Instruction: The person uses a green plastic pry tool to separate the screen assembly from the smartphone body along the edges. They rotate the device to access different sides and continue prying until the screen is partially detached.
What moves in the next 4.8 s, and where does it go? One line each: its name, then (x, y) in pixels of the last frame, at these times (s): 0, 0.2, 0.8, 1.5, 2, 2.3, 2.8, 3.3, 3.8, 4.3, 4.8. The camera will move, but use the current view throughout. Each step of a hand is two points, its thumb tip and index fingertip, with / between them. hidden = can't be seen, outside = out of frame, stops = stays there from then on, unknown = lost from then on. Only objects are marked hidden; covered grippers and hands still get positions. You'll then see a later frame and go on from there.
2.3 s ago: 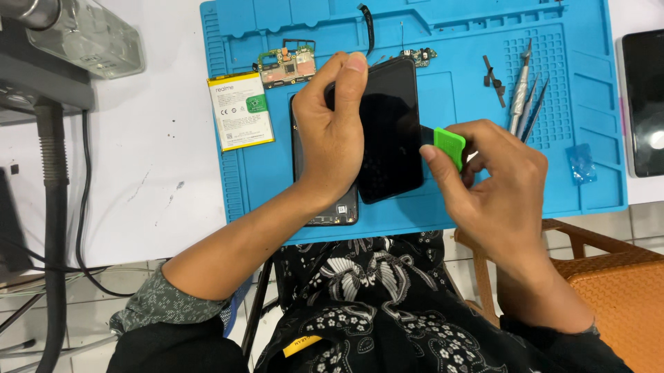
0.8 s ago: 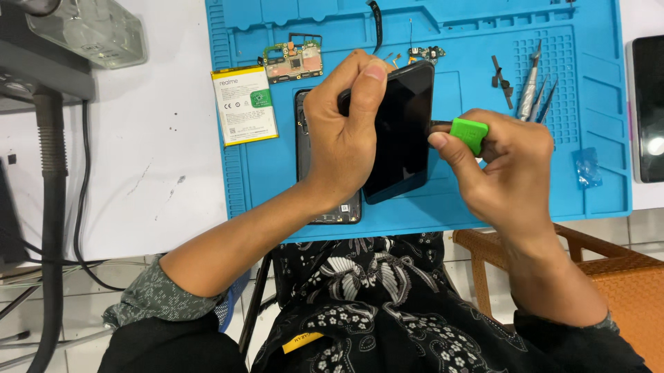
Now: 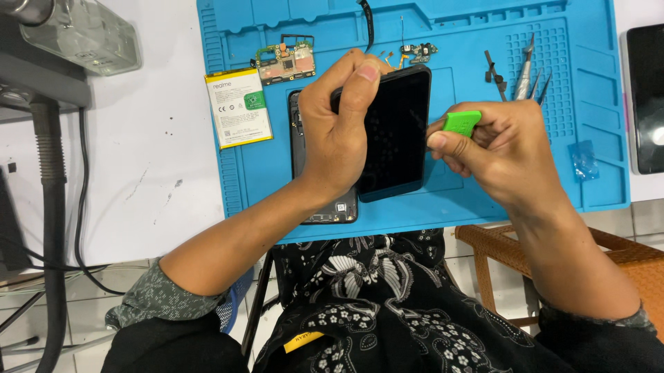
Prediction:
green-handled pry tool: (461, 124) (461, 140) (466, 125) (459, 130) (462, 121) (463, 107) (464, 93) (471, 79) (473, 103) (479, 87) (484, 99)
left hand: (368, 67)/(362, 111) (364, 66)/(350, 113) (368, 72)/(354, 117) (364, 57)/(349, 105) (365, 63)/(350, 110) (367, 62)/(352, 111) (364, 65)/(355, 110) (374, 64)/(357, 111) (372, 72)/(357, 117) (372, 72)/(357, 119) (378, 79)/(359, 122)
right hand: (426, 136)/(440, 152) (428, 132)/(438, 155) (428, 133)/(438, 144) (431, 132)/(447, 137) (433, 115)/(452, 147) (432, 100)/(450, 131) (430, 82)/(443, 118) (431, 92)/(450, 116) (439, 90)/(446, 126) (432, 86)/(450, 115) (442, 94)/(447, 116)

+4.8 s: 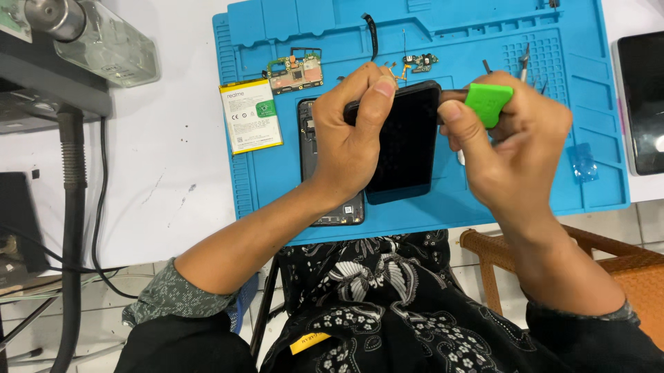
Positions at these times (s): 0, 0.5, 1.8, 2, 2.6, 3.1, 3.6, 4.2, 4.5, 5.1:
black smartphone screen assembly: (400, 142) (406, 144) (393, 136) (396, 137) (397, 140) (400, 142) (401, 142) (401, 141) (392, 143) (388, 147)
green-handled pry tool: (486, 102) (485, 126) (463, 136) (466, 129) (476, 104) (472, 98) (474, 139) (468, 161) (462, 159) (460, 151)
left hand: (387, 83)/(369, 123) (395, 84)/(376, 126) (370, 68)/(358, 110) (376, 74)/(358, 115) (379, 76)/(365, 120) (384, 76)/(367, 118) (383, 81)/(368, 121) (385, 79)/(373, 120) (370, 78)/(353, 118) (363, 85)/(359, 124)
right hand: (446, 98)/(451, 118) (445, 118)/(455, 136) (433, 128)/(441, 146) (436, 120)/(447, 139) (434, 108)/(448, 119) (438, 113)/(452, 130) (439, 127)/(450, 150) (436, 152)/(443, 168) (431, 149)/(439, 168) (428, 160)/(438, 177)

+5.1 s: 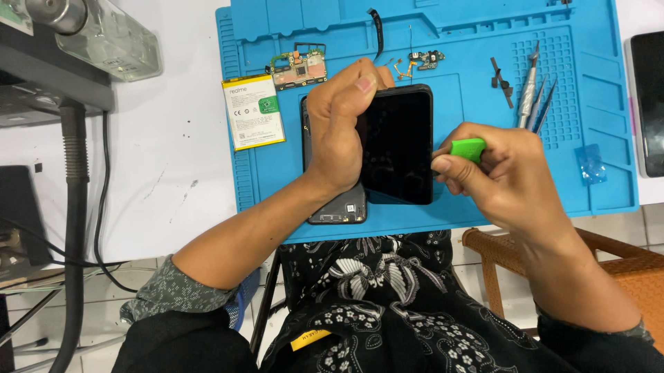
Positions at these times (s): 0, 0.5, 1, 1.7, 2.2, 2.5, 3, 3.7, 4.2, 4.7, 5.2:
black smartphone screen assembly: (393, 145) (402, 147) (430, 152) (423, 152) (420, 153) (422, 152) (416, 158) (420, 156) (423, 156) (416, 143) (412, 151)
green-handled pry tool: (466, 149) (479, 158) (499, 178) (474, 172) (466, 172) (466, 173) (459, 173) (455, 160) (460, 146) (446, 165) (459, 181)
left hand: (369, 80)/(364, 121) (360, 92)/(388, 115) (392, 76)/(414, 109) (420, 164)/(410, 126) (417, 168)/(404, 130) (419, 170)/(404, 130) (418, 169)/(394, 132) (412, 146)/(385, 129) (414, 129)/(387, 116) (433, 139)/(396, 125) (420, 147)/(382, 140)
right hand: (433, 158)/(443, 176) (443, 158)/(454, 153) (467, 163)/(476, 164) (447, 173)/(457, 167) (444, 173)/(457, 167) (447, 175)/(455, 169) (441, 177)/(445, 167) (434, 166)/(447, 160) (439, 153)/(457, 142) (499, 171)/(482, 208) (461, 168)/(477, 179)

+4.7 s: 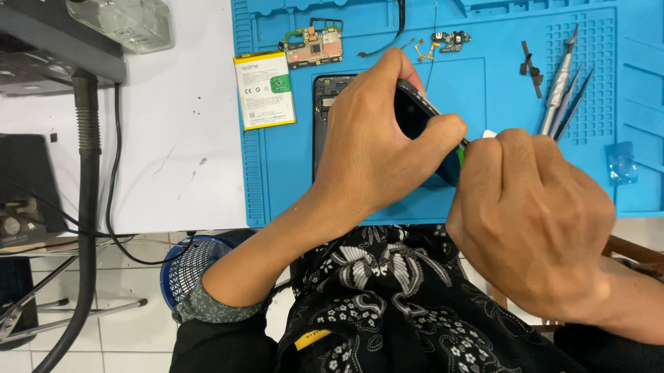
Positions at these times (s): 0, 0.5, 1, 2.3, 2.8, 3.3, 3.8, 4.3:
black smartphone screen assembly: (431, 130) (426, 138) (416, 160) (426, 152) (426, 158) (431, 155) (427, 156) (421, 161)
green-handled pry tool: (461, 154) (474, 172) (457, 194) (469, 171) (468, 172) (489, 156) (453, 185) (449, 190)
left hand: (449, 125)/(410, 109) (435, 134)/(393, 124) (411, 156)/(385, 148) (423, 150)/(388, 140) (421, 158)/(392, 148) (427, 157)/(396, 146) (421, 159)/(390, 148) (407, 160)/(383, 150)
right hand: (517, 163)/(496, 202) (477, 159)/(493, 171) (475, 183)/(480, 187) (479, 160)/(495, 183) (481, 165)/(485, 183) (466, 167)/(503, 189) (501, 180)/(489, 221) (430, 186)/(471, 164)

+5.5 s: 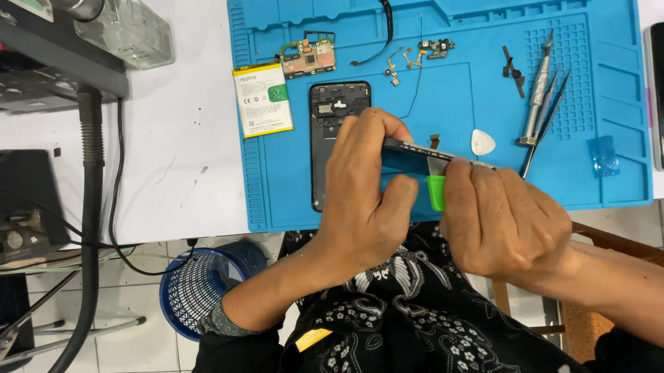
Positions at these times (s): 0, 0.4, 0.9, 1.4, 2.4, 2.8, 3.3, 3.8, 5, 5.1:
black smartphone screen assembly: (431, 161) (430, 164) (432, 165) (431, 161) (438, 139) (430, 128) (448, 118) (444, 129) (430, 121) (431, 121)
green-handled pry tool: (437, 190) (446, 185) (470, 153) (444, 189) (496, 144) (491, 132) (498, 134) (494, 145) (483, 146) (483, 146)
left hand: (394, 178)/(404, 154) (399, 186)/(407, 157) (402, 187)/(413, 157) (397, 181)/(409, 156) (413, 125)/(413, 106) (420, 89)/(422, 76) (455, 59)/(443, 69) (449, 59)/(438, 70) (419, 60)/(416, 68) (421, 59)/(417, 67)
right hand: (461, 189)/(460, 166) (469, 175)/(455, 164) (456, 166)/(486, 182) (487, 172)/(469, 179) (489, 149)/(496, 138) (476, 142)/(486, 133) (479, 132)/(490, 141) (475, 141)/(488, 157) (472, 139)/(478, 148) (471, 138)/(477, 148)

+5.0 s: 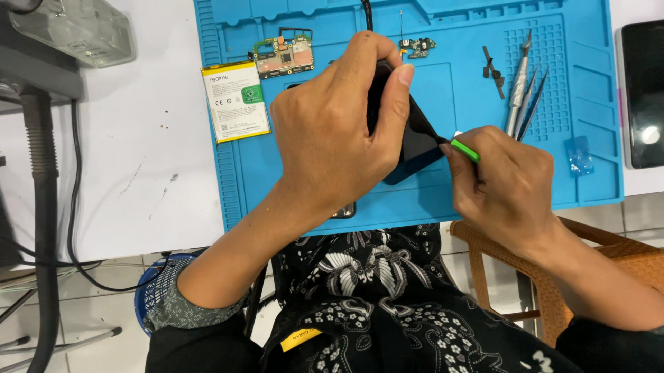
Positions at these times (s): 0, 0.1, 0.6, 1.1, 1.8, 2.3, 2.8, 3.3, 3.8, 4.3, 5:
black smartphone screen assembly: (411, 130) (412, 129) (418, 133) (410, 131) (415, 134) (415, 133) (422, 136) (423, 141) (425, 149) (424, 153) (421, 164)
green-handled pry tool: (464, 149) (463, 149) (458, 146) (452, 146) (463, 153) (465, 146) (474, 139) (465, 161) (454, 175) (467, 154) (441, 190)
left hand: (398, 65)/(395, 73) (400, 64)/(396, 72) (405, 73)/(400, 78) (395, 66)/(394, 72) (402, 75)/(396, 84) (405, 78)/(398, 89) (413, 89)/(404, 101) (411, 93)/(401, 105) (411, 107)/(402, 117) (409, 115)/(404, 127) (403, 130)/(400, 133)
right hand: (452, 142)/(459, 151) (451, 141)/(458, 151) (446, 133)/(451, 147) (448, 134)/(455, 147) (451, 140)/(457, 153) (446, 135)/(449, 151) (438, 155)/(454, 161) (442, 159)/(464, 166) (446, 158)/(453, 169) (435, 165)/(451, 177) (445, 175)/(447, 170)

